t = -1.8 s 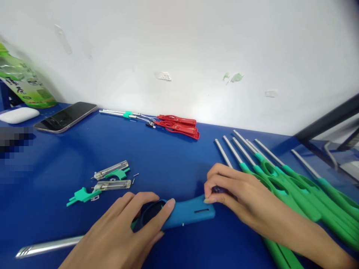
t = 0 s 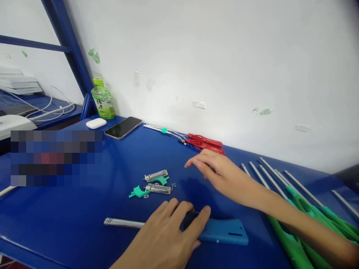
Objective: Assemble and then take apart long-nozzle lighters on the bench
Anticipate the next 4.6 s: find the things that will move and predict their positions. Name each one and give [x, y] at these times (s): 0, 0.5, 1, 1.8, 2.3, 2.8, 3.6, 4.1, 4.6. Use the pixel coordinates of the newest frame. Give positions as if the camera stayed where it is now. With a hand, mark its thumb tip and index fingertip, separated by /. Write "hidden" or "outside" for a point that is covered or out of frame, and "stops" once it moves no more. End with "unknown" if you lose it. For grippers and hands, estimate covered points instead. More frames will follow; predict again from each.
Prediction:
blue lighter casing half with slot: [216, 229] [218, 224] [237, 227] [224, 227] [229, 242] [230, 248] [226, 245] [223, 248] [223, 252]
blue lighter casing half with green switch: hidden hidden hidden [224, 220] [229, 235] [230, 240] [227, 237] [225, 240] [228, 244]
metal nozzle with green collar and wires: [137, 224] [133, 221] [131, 216] [117, 217] [129, 221] [126, 232] [127, 227] [124, 233] [127, 227]
green lighter trigger: hidden hidden [223, 223] [218, 231] [215, 235] [216, 240] [212, 236] [212, 240] [213, 242]
left hand: [192, 234]/[208, 209] [191, 225]/[209, 205] [194, 230]/[193, 221] [186, 221]/[188, 216] [188, 224]/[197, 222] [180, 231]/[198, 237] unknown
right hand: [194, 162]/[186, 169] [226, 213]/[210, 194] [240, 241]/[224, 222] [243, 238]/[226, 211] [229, 255]/[213, 223] [233, 255]/[213, 224] [233, 250]/[218, 222] [231, 259]/[218, 226] [229, 251]/[222, 231]

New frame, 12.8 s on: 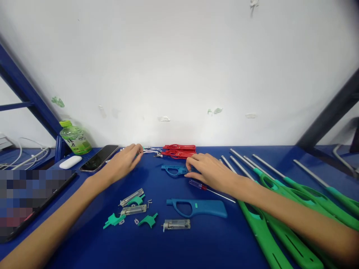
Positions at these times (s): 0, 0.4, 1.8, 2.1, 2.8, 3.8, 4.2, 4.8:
blue lighter casing half with green switch: [197, 208] [194, 207] hidden hidden [181, 176] [182, 171] [182, 171] [182, 168]
right hand: [187, 175]/[191, 173] [200, 216]/[197, 200] unknown

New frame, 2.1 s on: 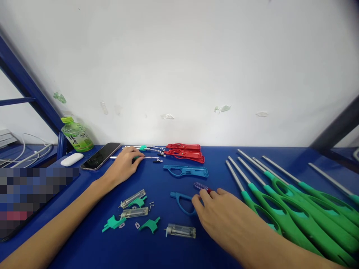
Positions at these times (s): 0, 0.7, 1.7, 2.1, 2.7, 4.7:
blue lighter casing half with green switch: hidden [185, 177] [185, 171] [185, 172] [185, 169] [189, 169]
left hand: [145, 159]/[144, 153] [146, 158]/[146, 152] [143, 156]/[142, 152] [143, 156]/[141, 152] [145, 158]/[144, 153] [136, 151]/[142, 151]

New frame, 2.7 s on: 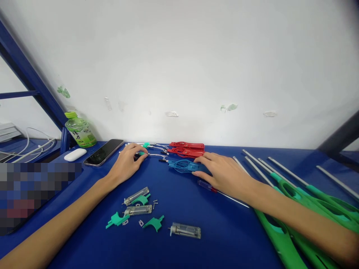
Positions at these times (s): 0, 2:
left hand: [148, 155]/[147, 150] [140, 148]/[145, 148]
right hand: [195, 172]/[195, 163] [229, 174]/[240, 176]

